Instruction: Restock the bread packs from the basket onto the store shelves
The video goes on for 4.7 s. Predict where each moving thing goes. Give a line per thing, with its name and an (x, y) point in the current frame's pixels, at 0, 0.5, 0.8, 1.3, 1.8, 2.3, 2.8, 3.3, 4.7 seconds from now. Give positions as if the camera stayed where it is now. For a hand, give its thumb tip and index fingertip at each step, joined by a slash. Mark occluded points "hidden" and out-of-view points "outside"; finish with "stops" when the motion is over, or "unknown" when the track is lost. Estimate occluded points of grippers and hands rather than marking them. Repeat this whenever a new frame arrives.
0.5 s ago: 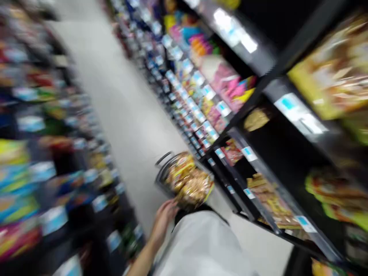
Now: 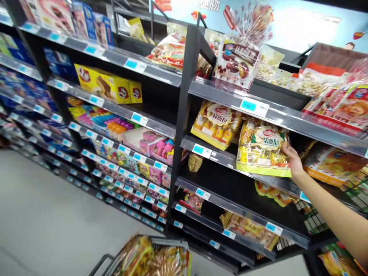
green-trimmed soft bread pack: (263, 147) (262, 142) (261, 135) (265, 148) (273, 168) (216, 262) outside (253, 274) (265, 258)
right hand: (280, 146)/(279, 144) (277, 142)/(278, 138) (274, 137)/(273, 136) unknown

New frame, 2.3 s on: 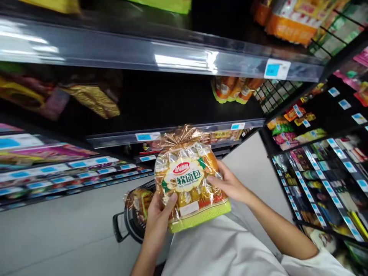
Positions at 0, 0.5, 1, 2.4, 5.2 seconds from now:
green-trimmed soft bread pack: (189, 184) (215, 178) (227, 164) (234, 153) (211, 84)
left hand: (178, 189)/(171, 179) (210, 180)/(197, 173) (229, 163)/(213, 164) (232, 159)/(217, 156) (215, 85)/(212, 74)
right hand: (207, 176)/(206, 163) (236, 161)/(226, 158) (238, 135)/(236, 126) (241, 136)/(233, 133) (212, 125)/(216, 117)

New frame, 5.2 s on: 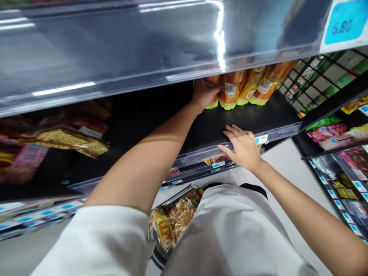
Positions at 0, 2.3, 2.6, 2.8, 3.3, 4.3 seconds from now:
green-trimmed soft bread pack: outside outside outside outside outside (229, 185)

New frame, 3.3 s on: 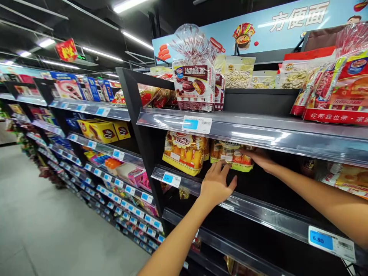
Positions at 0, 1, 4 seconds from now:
green-trimmed soft bread pack: (232, 155) (241, 267) (263, 202)
right hand: (238, 149)/(240, 148) (277, 274)/(258, 240) (262, 207)/(262, 200)

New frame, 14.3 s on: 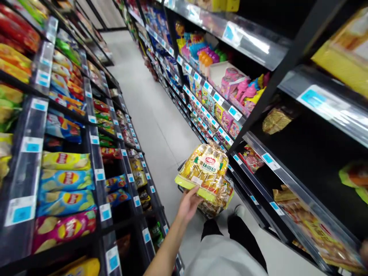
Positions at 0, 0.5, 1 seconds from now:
green-trimmed soft bread pack: (206, 172) (248, 182) (320, 228)
left hand: (199, 186)/(197, 181) (240, 209)/(231, 185) (271, 234)/(284, 225)

